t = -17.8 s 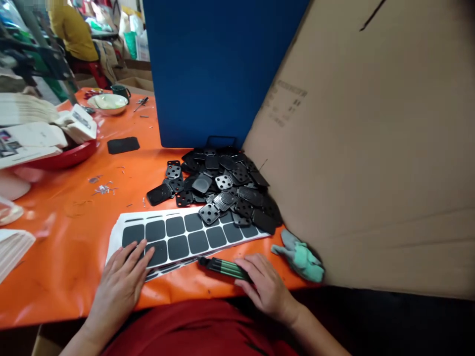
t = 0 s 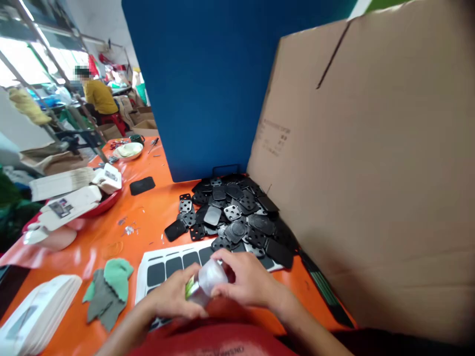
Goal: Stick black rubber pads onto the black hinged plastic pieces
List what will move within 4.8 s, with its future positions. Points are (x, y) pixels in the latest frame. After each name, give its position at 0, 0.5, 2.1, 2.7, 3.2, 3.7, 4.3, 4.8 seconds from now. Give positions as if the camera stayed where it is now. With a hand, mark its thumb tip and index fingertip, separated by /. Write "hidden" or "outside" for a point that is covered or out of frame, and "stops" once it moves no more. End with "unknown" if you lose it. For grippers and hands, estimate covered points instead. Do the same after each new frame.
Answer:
clear plastic bottle with white cap: (206, 283) (182, 292) (111, 239) (68, 251) (27, 262) stops
white sheet of black rubber pads: (191, 262) (191, 262) (191, 262) (191, 262) (191, 262) (191, 262) (191, 262) (223, 217)
left hand: (205, 317)/(206, 284) (177, 318)/(199, 305) (127, 244)/(110, 233) unknown
right hand: (214, 297)/(206, 259) (208, 301)/(197, 258) (204, 254)/(205, 241) (233, 239)/(233, 228) (232, 244)/(231, 237) (227, 270)/(224, 269) (188, 299)/(180, 275) (232, 224)/(228, 225)

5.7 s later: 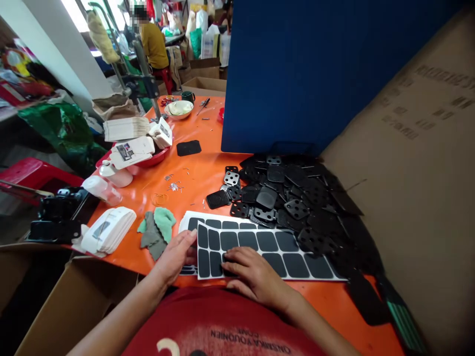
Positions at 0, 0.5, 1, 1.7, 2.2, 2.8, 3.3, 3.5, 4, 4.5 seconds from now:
white sheet of black rubber pads: (267, 254) (279, 255) (280, 254) (283, 255) (247, 255) (265, 252) stops
black hinged plastic piece: (364, 295) (364, 295) (364, 295) (364, 295) (366, 286) (328, 253) (249, 240) (245, 249) stops
black square rubber pad: (203, 263) (223, 271) (224, 272) (237, 272) (381, 260) (333, 236) (244, 219) (232, 227) (264, 269) (251, 269)
left hand: (197, 230)/(198, 240) (218, 238)/(212, 243) (227, 245)/(218, 246) (231, 244)/(224, 247) (207, 239)/(198, 235) (242, 261)/(248, 234) (239, 253)/(240, 240) (246, 260)/(244, 266) (242, 272)/(248, 262) (236, 270)/(246, 264)
right hand: (228, 285)/(222, 267) (226, 261)/(215, 245) (229, 265)/(224, 255) (245, 267)/(240, 265) (358, 293)/(397, 275) (361, 287)/(350, 253) (280, 256)/(254, 230) (267, 255)/(244, 233) (276, 262)/(274, 267) (257, 258)/(261, 266)

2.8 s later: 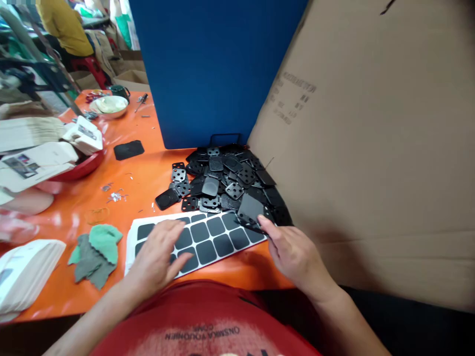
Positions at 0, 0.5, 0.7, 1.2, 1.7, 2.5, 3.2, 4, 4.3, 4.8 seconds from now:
black hinged plastic piece: (249, 222) (192, 232) (190, 241) (195, 239) (197, 240) (196, 241) stops
black square rubber pad: (251, 208) (184, 213) (172, 225) (210, 252) (201, 257) (200, 258) (200, 258) (198, 262) (196, 267) (205, 263)
left hand: (187, 253)/(188, 226) (185, 247)/(185, 234) (192, 251)/(192, 257) (194, 262)/(198, 251) (190, 263)/(198, 253) (191, 263)/(199, 254) (192, 262)/(198, 255) (189, 239)/(195, 252) (195, 250)/(195, 255) (190, 247)/(194, 258)
right hand: (271, 239)/(259, 218) (218, 237)/(191, 222) (207, 240)/(181, 227) (217, 243)/(218, 247) (204, 245)/(209, 250) (203, 246)/(207, 251) (203, 245)/(207, 251) (203, 249)/(205, 256) (203, 264)/(200, 270) (209, 250)/(213, 256)

